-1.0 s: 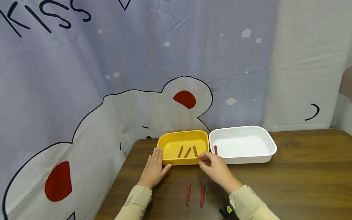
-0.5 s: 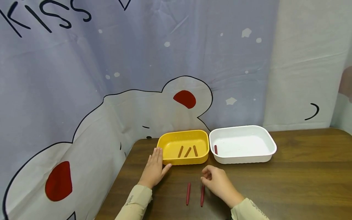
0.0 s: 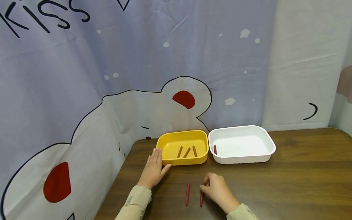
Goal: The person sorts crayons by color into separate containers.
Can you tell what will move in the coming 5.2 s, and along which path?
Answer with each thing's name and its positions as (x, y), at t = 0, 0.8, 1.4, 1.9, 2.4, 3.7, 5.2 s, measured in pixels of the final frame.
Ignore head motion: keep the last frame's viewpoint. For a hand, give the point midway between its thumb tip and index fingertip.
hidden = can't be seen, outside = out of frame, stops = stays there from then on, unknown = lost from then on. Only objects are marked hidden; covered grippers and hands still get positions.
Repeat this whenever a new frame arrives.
red crayon: (201, 196) (205, 194) (208, 192) (205, 189) (207, 180) (228, 150) (231, 149)
right hand: (201, 184) (202, 186) (200, 182) (199, 176) (201, 168) (222, 141) (230, 143)

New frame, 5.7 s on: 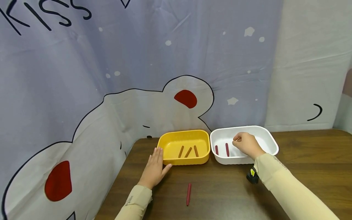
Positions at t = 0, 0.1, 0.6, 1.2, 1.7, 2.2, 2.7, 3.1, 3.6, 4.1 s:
red crayon: (189, 194) (189, 194) (189, 194) (189, 194) (189, 194) (189, 194) (189, 195) (189, 195) (192, 185) hidden
right hand: (231, 142) (231, 141) (225, 147) (208, 167) (195, 178) (190, 185) (188, 187) (188, 187) (190, 188) (189, 184)

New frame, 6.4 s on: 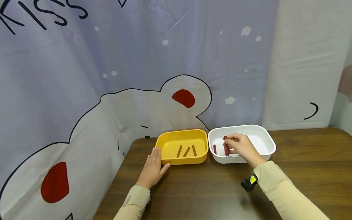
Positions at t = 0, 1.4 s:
red crayon: (227, 146) (234, 149)
right hand: (222, 139) (238, 144)

